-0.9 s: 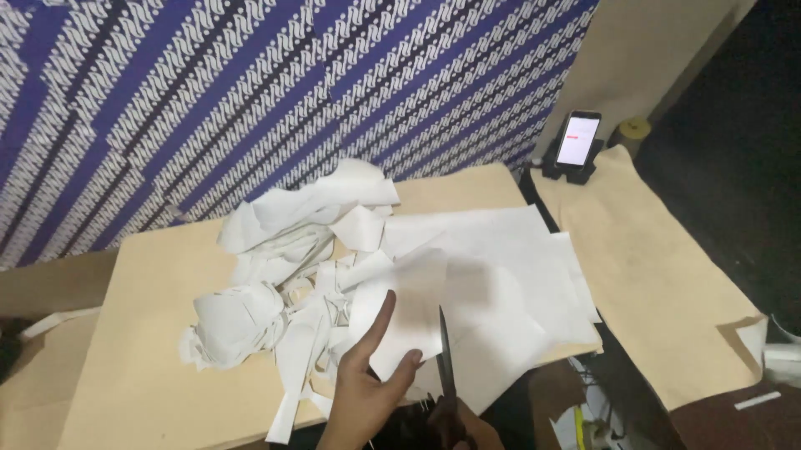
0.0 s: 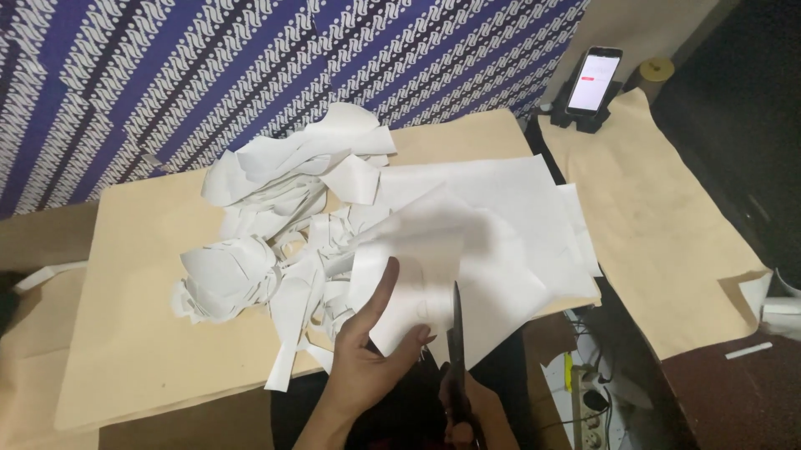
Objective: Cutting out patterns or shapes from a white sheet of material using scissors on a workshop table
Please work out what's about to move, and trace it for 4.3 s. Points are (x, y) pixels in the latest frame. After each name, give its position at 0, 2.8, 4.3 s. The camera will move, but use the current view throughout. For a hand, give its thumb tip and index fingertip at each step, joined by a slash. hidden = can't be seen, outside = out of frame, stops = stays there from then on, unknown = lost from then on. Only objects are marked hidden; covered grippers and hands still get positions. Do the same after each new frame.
white sheet piece with traced pattern: (407, 294) (401, 298) (427, 308)
left hand: (425, 332)/(397, 263) (391, 326)/(396, 245) (414, 355)/(436, 264)
right hand: (453, 373)/(447, 393) (434, 424)/(439, 405) (444, 387)/(448, 418)

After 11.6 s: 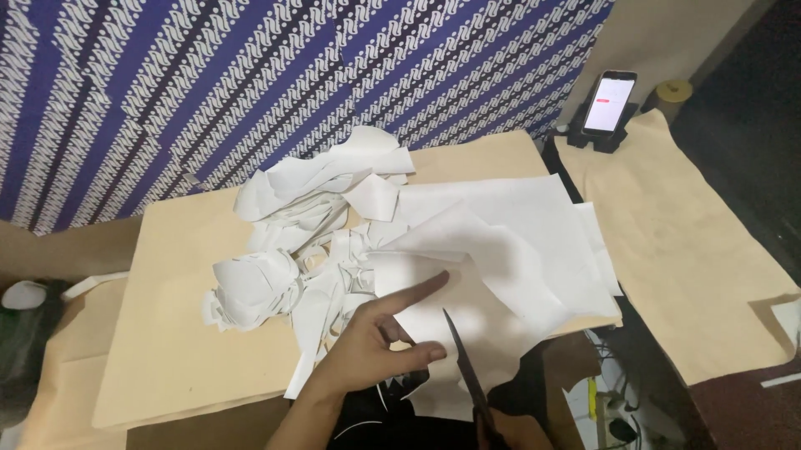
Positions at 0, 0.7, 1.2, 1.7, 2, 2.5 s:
large black scissors: (478, 397) (462, 343) (466, 341) (460, 345) (455, 346) (453, 353)
white sheet piece with traced pattern: (432, 306) (426, 269) (418, 266) (418, 282) stops
left hand: (442, 351)/(444, 279) (446, 298)/(440, 248) (437, 285)/(426, 251) (429, 295)/(423, 262) stops
right hand: (485, 413)/(477, 425) (480, 363)/(461, 357) (489, 357)/(453, 381) (484, 360)/(445, 365) (469, 366)/(452, 351) (453, 358)/(430, 371)

